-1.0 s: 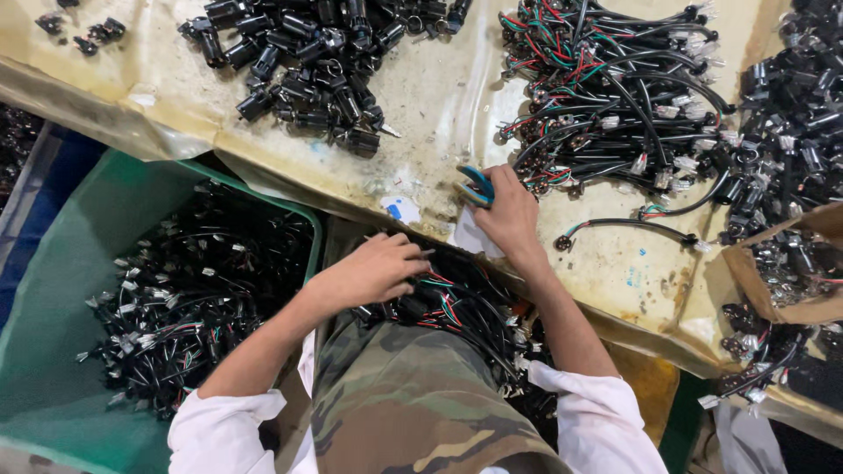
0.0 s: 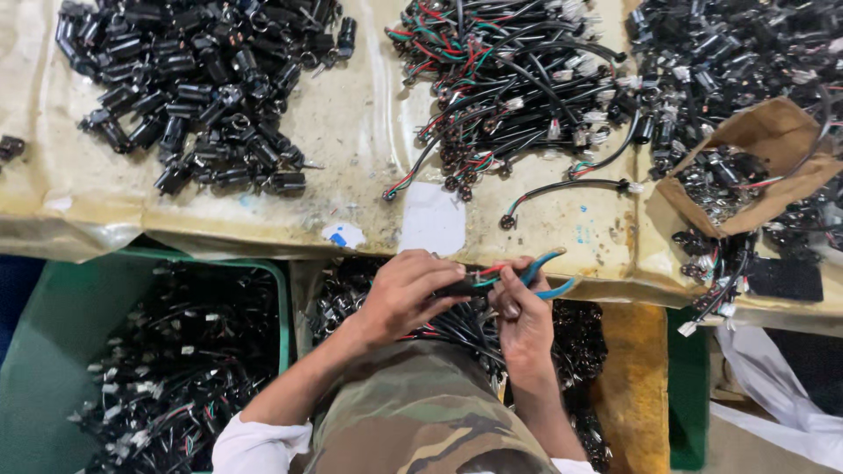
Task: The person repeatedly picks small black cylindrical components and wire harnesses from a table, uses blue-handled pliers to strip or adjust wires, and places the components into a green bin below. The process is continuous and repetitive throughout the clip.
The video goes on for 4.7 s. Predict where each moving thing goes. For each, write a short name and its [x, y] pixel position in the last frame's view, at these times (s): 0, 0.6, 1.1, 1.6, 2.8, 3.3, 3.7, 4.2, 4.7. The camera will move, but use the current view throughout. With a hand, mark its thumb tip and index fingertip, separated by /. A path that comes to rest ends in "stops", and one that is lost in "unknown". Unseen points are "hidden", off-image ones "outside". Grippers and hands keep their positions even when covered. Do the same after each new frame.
blue-handled pliers: [535, 276] [803, 213] [574, 183] [396, 218] [444, 301] [527, 316] [522, 316] [466, 290] [454, 299]
black cylindrical component with attached wires: [466, 284] [392, 320] [392, 320] [392, 320] hidden hidden hidden hidden hidden
small bunch of black cylindrical components: [250, 161] [248, 151] [270, 158] [286, 156] stops
black wire harness: hidden hidden hidden [410, 171] [402, 242] [458, 260] [455, 258] [447, 222] [425, 244]
black cylindrical component: hidden hidden hidden [336, 194] [405, 309] [425, 333] [439, 351] [429, 303] [417, 313]
left hand: [459, 302]/[459, 271] [309, 202]/[289, 178] [275, 189]/[232, 148] [336, 209]/[340, 181] [429, 334]/[422, 309] [466, 377]/[449, 361] [470, 354]/[452, 346] [449, 313]/[437, 293] [430, 322]/[416, 310]
right hand: [509, 273]/[520, 265] [743, 205]/[788, 202] [572, 200]/[573, 167] [407, 234]/[398, 207] [430, 327]/[435, 298] [568, 334]/[513, 346] [519, 324]/[495, 337] [436, 291]/[442, 283] [427, 292]/[432, 293]

